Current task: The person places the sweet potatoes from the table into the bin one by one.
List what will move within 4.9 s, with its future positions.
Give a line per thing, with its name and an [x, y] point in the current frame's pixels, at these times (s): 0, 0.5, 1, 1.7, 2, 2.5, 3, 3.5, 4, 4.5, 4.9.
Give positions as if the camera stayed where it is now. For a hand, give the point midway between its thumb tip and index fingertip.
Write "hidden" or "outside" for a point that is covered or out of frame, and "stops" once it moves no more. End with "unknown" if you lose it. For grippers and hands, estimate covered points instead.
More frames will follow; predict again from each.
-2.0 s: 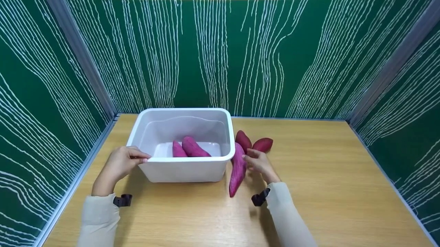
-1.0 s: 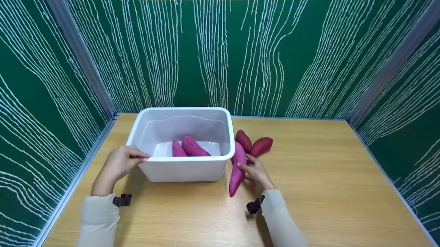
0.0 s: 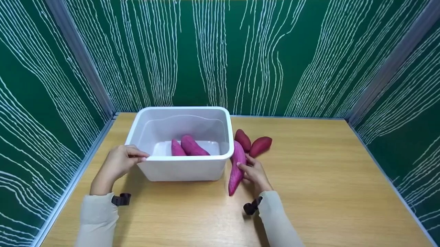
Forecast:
long curved purple sweet potato: [237, 167] [237, 167] [238, 167] [238, 167] [237, 166] [239, 166] [241, 163] [244, 159] [245, 155] [246, 149] [248, 145]
right hand: [250, 157] [250, 158] [250, 158] [251, 158] [251, 159] [252, 156] [255, 153] [258, 150] [259, 145] [260, 140] [262, 136]

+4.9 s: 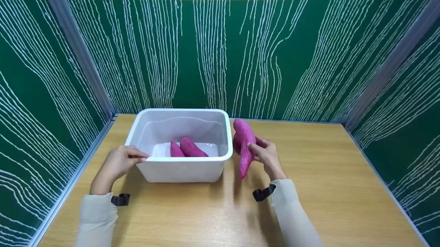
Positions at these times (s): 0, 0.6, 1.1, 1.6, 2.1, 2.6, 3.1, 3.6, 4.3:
long curved purple sweet potato: [246, 147] [247, 141] [245, 135] [241, 130] [237, 126] [231, 124] [228, 123] [222, 122] [217, 123]
right hand: [260, 139] [260, 133] [259, 126] [254, 121] [250, 117] [244, 116] [241, 114] [236, 114] [228, 114]

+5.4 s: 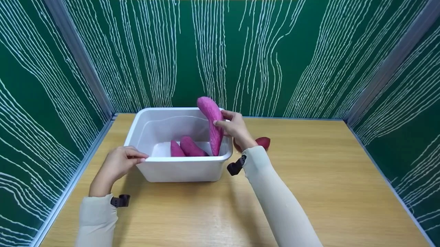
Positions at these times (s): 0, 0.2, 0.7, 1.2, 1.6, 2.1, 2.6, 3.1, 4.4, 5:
long curved purple sweet potato: [214, 124] [214, 124] [186, 146] stops
longer dark red sweet potato: [263, 143] [263, 143] [263, 143] [263, 143] [263, 143] [263, 143] [263, 143] [263, 143] [263, 143] [254, 144]
right hand: [225, 115] [226, 115] [227, 116] [228, 117] [230, 117] [239, 114] [252, 116] [268, 123] [279, 141] [274, 142]

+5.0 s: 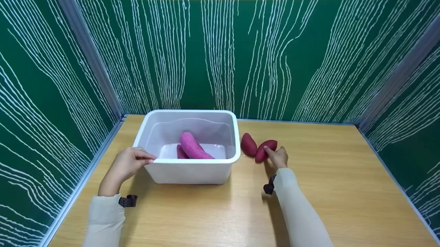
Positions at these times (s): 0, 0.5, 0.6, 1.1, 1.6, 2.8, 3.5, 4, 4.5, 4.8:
longer dark red sweet potato: [265, 150] [266, 149] [266, 149] [267, 149] [268, 150] [268, 152] [264, 146] [261, 143] [259, 139] [258, 136]
right hand: [282, 146] [279, 145] [279, 145] [280, 145] [281, 146] [282, 142] [280, 136] [278, 132] [276, 128] [273, 125]

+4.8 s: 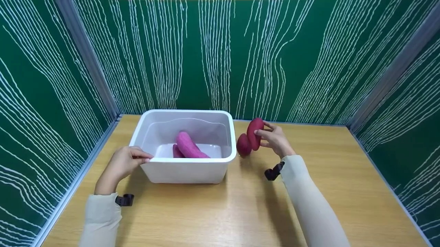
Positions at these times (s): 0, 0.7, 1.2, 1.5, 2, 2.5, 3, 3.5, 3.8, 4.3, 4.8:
longer dark red sweet potato: [254, 133] [250, 129] [247, 127] [245, 125] [240, 123] [235, 122] [230, 122] [226, 122] [224, 123] stops
right hand: [268, 125] [263, 121] [259, 119] [257, 117] [251, 115] [245, 113] [241, 114] [236, 114] [235, 115] stops

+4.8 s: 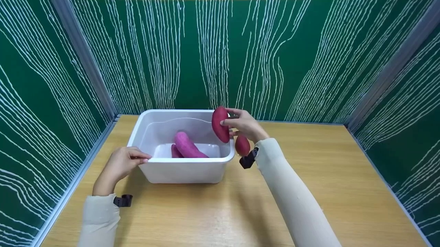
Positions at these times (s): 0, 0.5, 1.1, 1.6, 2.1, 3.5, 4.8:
longer dark red sweet potato: [220, 124] [213, 150] stops
right hand: [231, 115] [231, 116] [233, 116] [244, 114] [254, 119] [257, 138] [254, 142]

